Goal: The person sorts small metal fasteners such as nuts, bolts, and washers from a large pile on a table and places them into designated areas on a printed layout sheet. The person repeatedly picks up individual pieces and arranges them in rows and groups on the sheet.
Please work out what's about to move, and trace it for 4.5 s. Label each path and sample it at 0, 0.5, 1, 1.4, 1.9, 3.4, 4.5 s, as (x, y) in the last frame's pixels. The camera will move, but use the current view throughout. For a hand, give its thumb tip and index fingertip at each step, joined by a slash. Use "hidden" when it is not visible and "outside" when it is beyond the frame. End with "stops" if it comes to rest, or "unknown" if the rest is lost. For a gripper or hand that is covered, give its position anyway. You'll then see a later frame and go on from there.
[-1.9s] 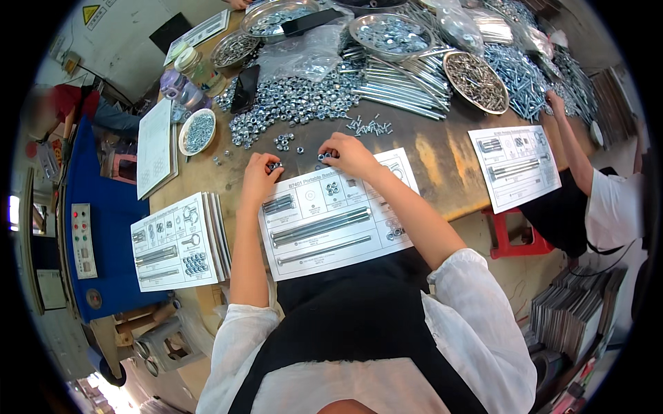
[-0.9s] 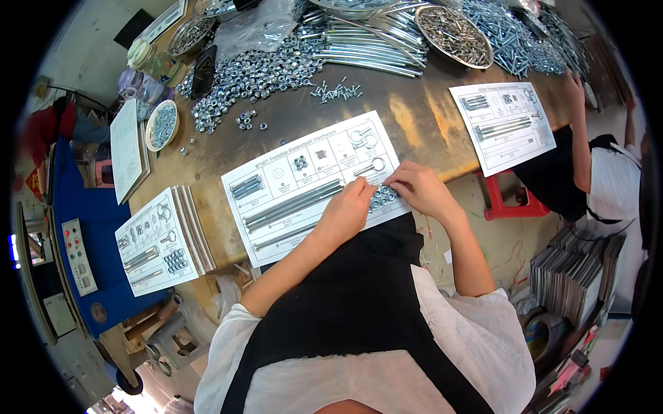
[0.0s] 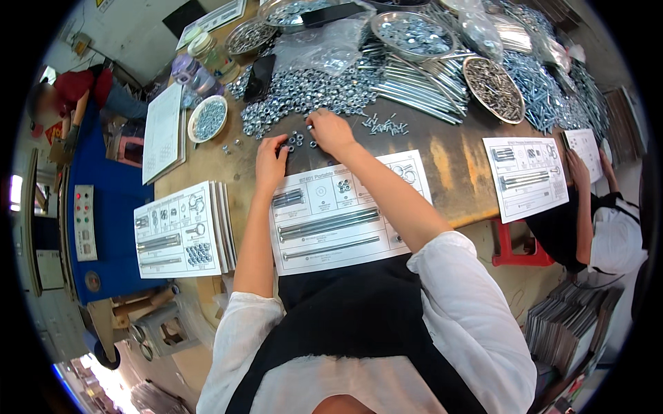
small bunch of hex nuts: (282, 148) (293, 156) (293, 157) (296, 142) (301, 145) (405, 222) (401, 223)
small bunch of hex nuts: hidden (299, 137) (325, 125) (318, 137) (401, 139) (419, 217) (415, 220)
left hand: (285, 147)/(286, 136) (298, 157)/(293, 153) (294, 159)/(283, 156) (298, 147)/(295, 139) (302, 148)/(301, 140) (397, 227)/(406, 213) (372, 131)/(362, 129)
right hand: (312, 129)/(310, 124) (303, 140)/(298, 131) (326, 122)/(320, 123) (320, 142)/(316, 135) (399, 147)/(398, 135) (428, 215)/(420, 211) (402, 131)/(401, 126)

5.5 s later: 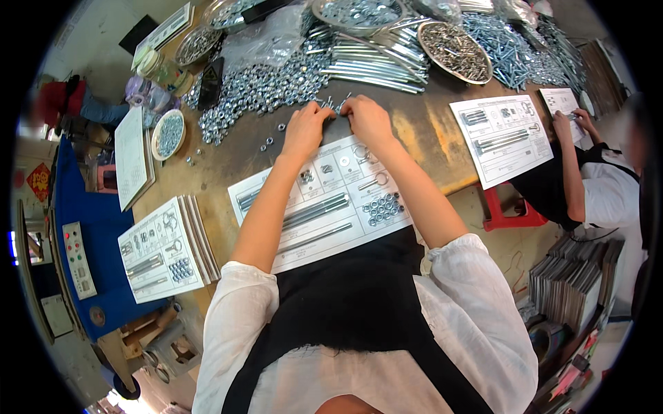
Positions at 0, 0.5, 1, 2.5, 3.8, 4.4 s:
stack of metal washers: hidden hidden hidden hidden (322, 166) (311, 262)
left hand: (324, 122)/(329, 116) (324, 153)/(320, 153) (308, 169)/(304, 166) (241, 210)/(240, 207) (306, 192)/(295, 184) (307, 270)/(313, 252)
right hand: (350, 117)/(346, 112) (345, 108)/(348, 110) (331, 173)/(335, 172) (363, 10)/(366, 1) (323, 146)/(309, 141) (313, 265)/(301, 261)

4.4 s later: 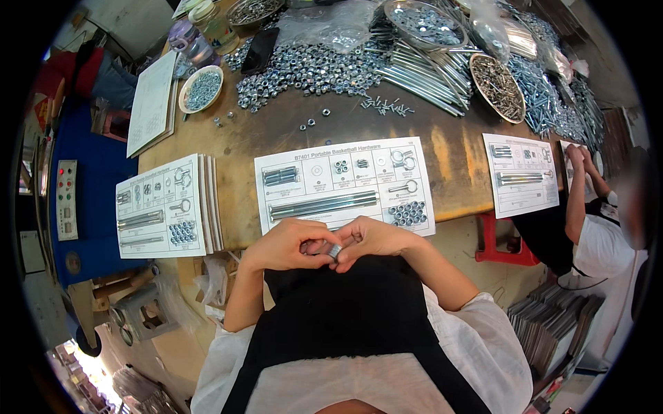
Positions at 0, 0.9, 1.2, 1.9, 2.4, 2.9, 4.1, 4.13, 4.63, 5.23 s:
stack of metal washers: (334, 250) (342, 228) (330, 232) (348, 210) (342, 218) (340, 223) hidden hidden hidden hidden
flat metal washer: hidden (332, 234) (319, 176) (315, 164) stops
flat metal washer: hidden hidden hidden hidden (334, 220) (313, 176) stops
left hand: (327, 257)/(338, 241) (330, 241)/(329, 219) (318, 186)/(318, 175) (327, 219)/(334, 203) (327, 226)/(331, 207) (315, 183)/(309, 172) (261, 242)/(256, 232) (262, 243)/(257, 232) (273, 247)/(267, 223) (283, 258)/(274, 235)
right hand: (336, 254)/(322, 248) (334, 240)/(327, 223) (328, 245)/(318, 233) (337, 222)/(332, 206) (333, 228)/(326, 214) (332, 235)/(324, 225) (430, 172)/(426, 165) (432, 170)/(427, 166) (430, 161)/(437, 172) (432, 159)/(431, 170)

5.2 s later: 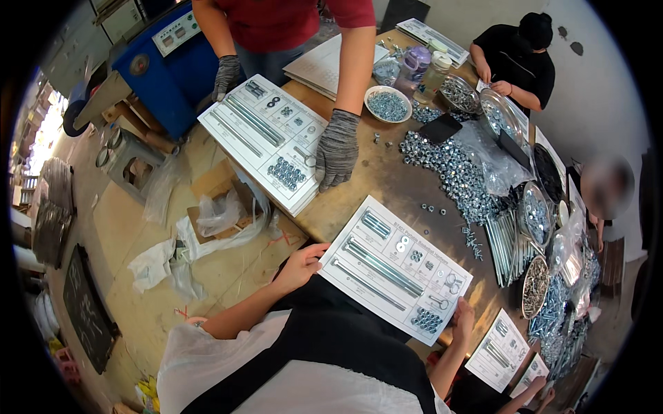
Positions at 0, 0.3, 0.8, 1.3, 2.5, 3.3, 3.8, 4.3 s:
printed hardware layout sheet: (394, 269) (398, 269) (398, 254) (342, 201) (285, 151) (285, 147) stops
printed hardware layout sheet: (498, 350) (498, 350) (498, 350) (498, 350) (498, 350) (498, 350) (490, 350) (476, 352)
left hand: (320, 266)/(332, 246) (321, 268)/(333, 247) (319, 257)/(328, 234) (257, 182)/(268, 164) (214, 127)/(224, 115) (229, 110)/(237, 104) (394, 193)/(410, 202) (416, 322)/(425, 324)
right hand: (462, 297)/(455, 303) (471, 295)/(464, 299) (477, 280)/(470, 286) (427, 223)/(423, 230) (341, 172)/(338, 182) (507, 355)/(509, 350) (482, 374)/(476, 369) (465, 378)/(459, 373)

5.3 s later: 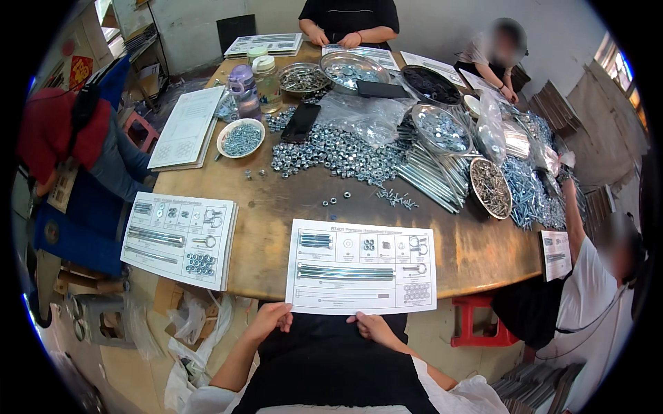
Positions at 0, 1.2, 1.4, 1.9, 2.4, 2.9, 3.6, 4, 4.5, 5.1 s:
stack of metal washers: hidden (336, 297) (347, 285) (345, 289) (326, 306) (363, 281) (335, 302) (335, 304) (339, 287) hidden
flat metal washer: hidden hidden hidden (340, 291) (339, 236) stops
left hand: (289, 304)/(292, 318) (326, 304)/(338, 291) (339, 291)/(345, 273) (337, 293)/(340, 276) (338, 241)/(337, 231) (348, 279)/(358, 261) (337, 255)/(333, 245) (336, 254)/(330, 248) (333, 259)/(334, 255) (316, 266)/(317, 263)
right hand: (358, 311)/(351, 327) (339, 307)/(330, 297) (342, 297)/(338, 282) (339, 300)/(338, 284) (326, 317)/(322, 304) (352, 293)/(355, 276) (331, 313)/(331, 300) (332, 314)/(334, 305) (338, 291)/(336, 288) (440, 181)/(446, 175)

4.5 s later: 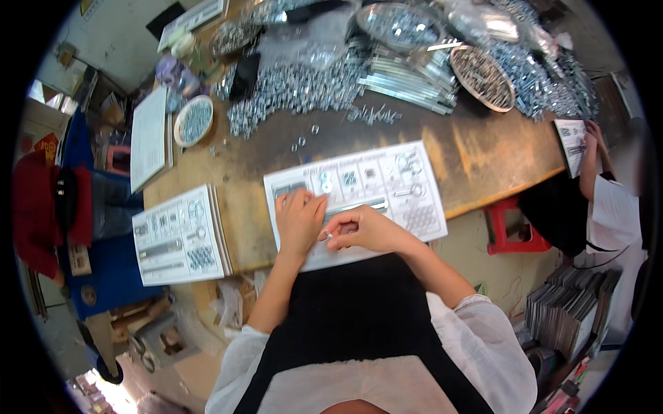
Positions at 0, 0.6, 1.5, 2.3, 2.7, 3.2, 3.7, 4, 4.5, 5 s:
long steel bolt: hidden (409, 64) (344, 129) (340, 242) stops
small bunch of hex nuts: hidden hidden hidden hidden hidden (296, 108) (249, 122) (246, 139) (267, 137) (292, 131)
small bunch of hex nuts: hidden hidden hidden hidden hidden (305, 107) (314, 114) (318, 119) (322, 125) (314, 122)
left hand: (323, 204)/(322, 199) (307, 217)/(307, 213) (267, 219)/(268, 214) (292, 259)/(288, 248) (289, 253)/(285, 242) (297, 112)/(295, 104) (261, 121)/(257, 119) (254, 138)/(248, 133) (275, 133)/(272, 131) (295, 134)/(296, 124)
right hand: (329, 242)/(328, 237) (422, 82)/(427, 74) (380, 148)/(371, 147) (388, 233)/(386, 222) (390, 214)/(385, 204) (309, 112)/(307, 106) (317, 111)/(314, 112) (316, 117)/(318, 115) (321, 133)/(318, 120) (312, 121)/(315, 119)

